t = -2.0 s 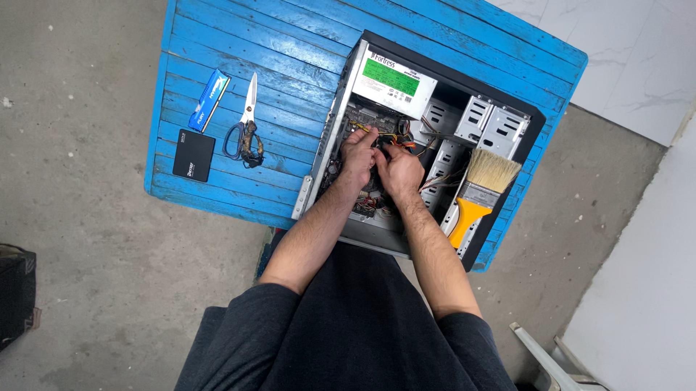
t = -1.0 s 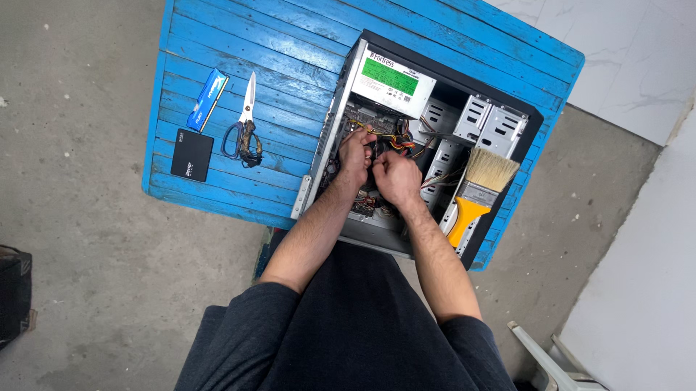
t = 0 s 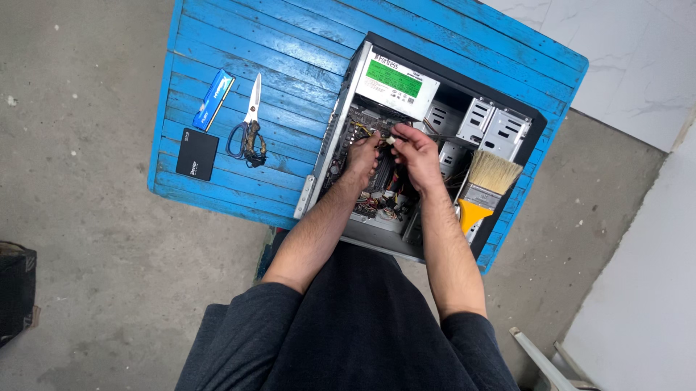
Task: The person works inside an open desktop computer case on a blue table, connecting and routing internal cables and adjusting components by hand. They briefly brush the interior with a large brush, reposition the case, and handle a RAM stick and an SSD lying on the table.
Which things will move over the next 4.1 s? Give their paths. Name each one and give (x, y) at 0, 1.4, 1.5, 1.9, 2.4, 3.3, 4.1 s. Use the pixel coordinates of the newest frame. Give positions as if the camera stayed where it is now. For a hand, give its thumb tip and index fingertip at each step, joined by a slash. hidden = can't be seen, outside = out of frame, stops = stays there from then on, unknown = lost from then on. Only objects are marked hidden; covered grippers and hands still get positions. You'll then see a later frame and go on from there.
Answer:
left hand: (378, 133)/(380, 145) (383, 150)/(379, 144) (383, 150)/(379, 145) (381, 146)/(378, 150) (379, 146)/(377, 147) (375, 150)/(377, 149) (377, 153)/(380, 154)
right hand: (395, 143)/(395, 126) (390, 137)/(391, 142) (389, 137)/(390, 143) (393, 140)/(399, 133) (390, 136)/(390, 124) (386, 143)/(386, 146) (387, 142)/(390, 147)

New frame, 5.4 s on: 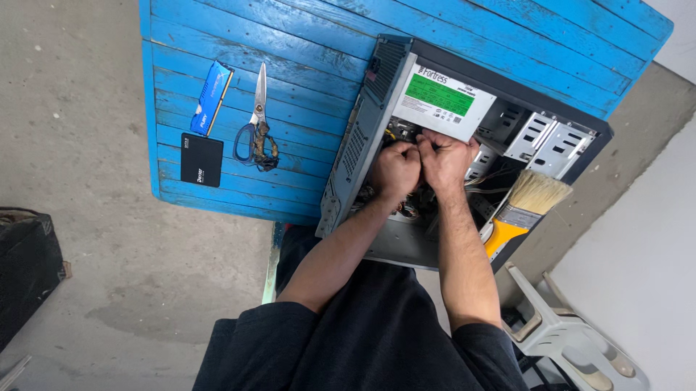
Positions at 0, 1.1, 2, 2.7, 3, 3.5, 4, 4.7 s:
left hand: (414, 146)/(415, 146) (418, 160)/(398, 127) (416, 164)/(394, 130) (424, 166)/(396, 132) stops

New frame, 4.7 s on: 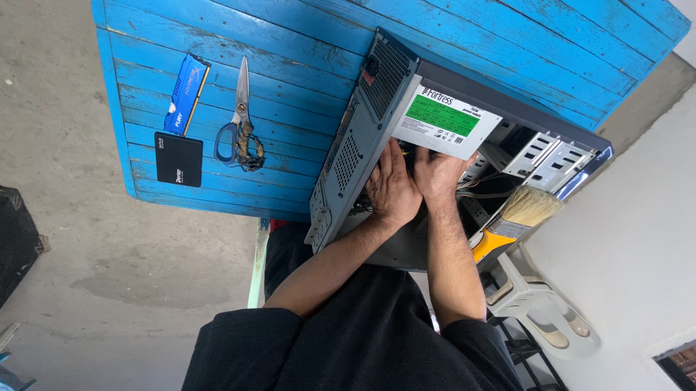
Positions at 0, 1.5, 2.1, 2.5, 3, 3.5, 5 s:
left hand: (416, 174)/(388, 137) (415, 168)/(410, 141) (406, 173)/(404, 139) (406, 170)/(406, 138) (406, 172)/(405, 138) (412, 199)/(423, 173) (390, 159)/(382, 117)

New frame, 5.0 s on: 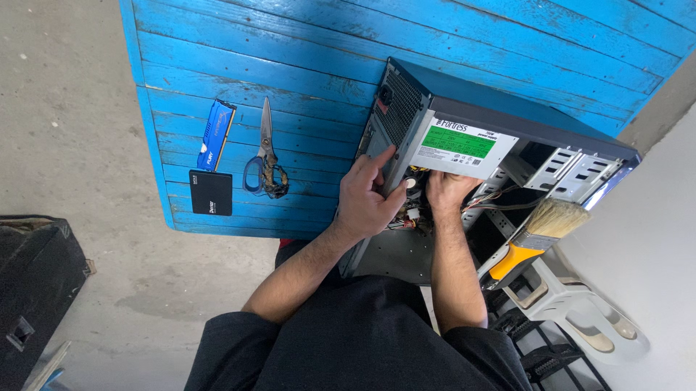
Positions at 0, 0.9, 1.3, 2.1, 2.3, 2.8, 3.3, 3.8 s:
bundle of multicolored power cables: (422, 172) (419, 173) (419, 171) (417, 172) (418, 172) (417, 171) (413, 164) (408, 159)
right hand: (438, 153)/(439, 148) (435, 153)/(442, 144) (434, 157)/(439, 146) (435, 153)/(451, 141) (435, 150)/(452, 140) (432, 151)/(455, 137) (442, 138)/(454, 125) (420, 153)/(443, 133)

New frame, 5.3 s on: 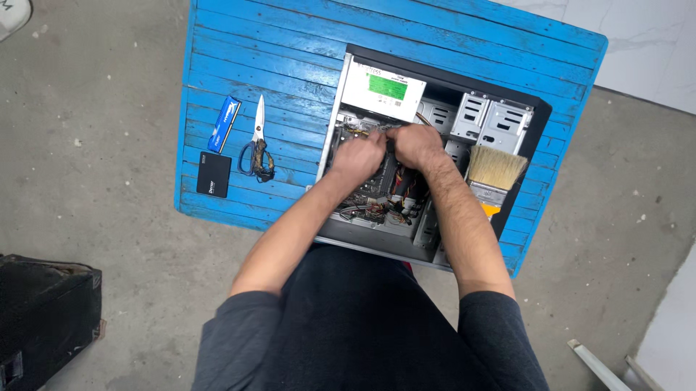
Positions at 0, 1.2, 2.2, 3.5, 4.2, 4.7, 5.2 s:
yellow-handled paint brush: (486, 198) (486, 198) (486, 198) (472, 193) (508, 204) (418, 156) (435, 160)
left hand: (373, 147)/(374, 140) (361, 152)/(367, 136) (361, 214)/(360, 202) (365, 187)/(369, 173) (366, 134)/(371, 133) (371, 146)/(380, 133) (382, 147)/(382, 134)
right hand: (402, 146)/(386, 135) (407, 140)/(410, 125) (394, 146)/(402, 139) (456, 212)/(444, 187) (501, 218)/(518, 218) (401, 163)/(419, 158) (424, 162)/(439, 148)

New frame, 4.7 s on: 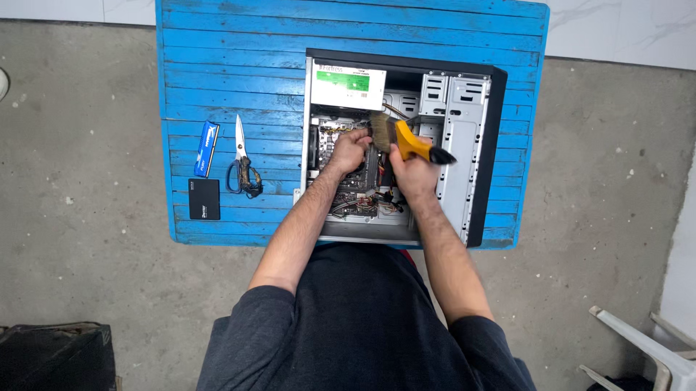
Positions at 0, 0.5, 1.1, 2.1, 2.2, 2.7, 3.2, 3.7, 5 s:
yellow-handled paint brush: (406, 138) (420, 130) (402, 138) (466, 154) (473, 153) stops
bundle of multicolored power cables: (374, 135) (381, 138) (378, 133) (380, 137) (380, 137) (385, 139) (391, 144) (390, 143) (391, 136)
left hand: (363, 145)/(369, 133) (373, 145)/(371, 134) (375, 147)/(376, 140) (380, 172)/(375, 170) (384, 168)/(380, 172) (388, 167)/(383, 172) (378, 173)/(387, 170) (386, 167)/(391, 173) (377, 151)/(379, 154)
right hand: (391, 148)/(407, 141) (410, 136)/(422, 122) (406, 146)/(409, 134) (470, 151)/(482, 146) (452, 158)/(462, 155) (405, 154)/(407, 152) (385, 170)/(385, 167) (389, 166)/(386, 164) (387, 144)/(403, 136)

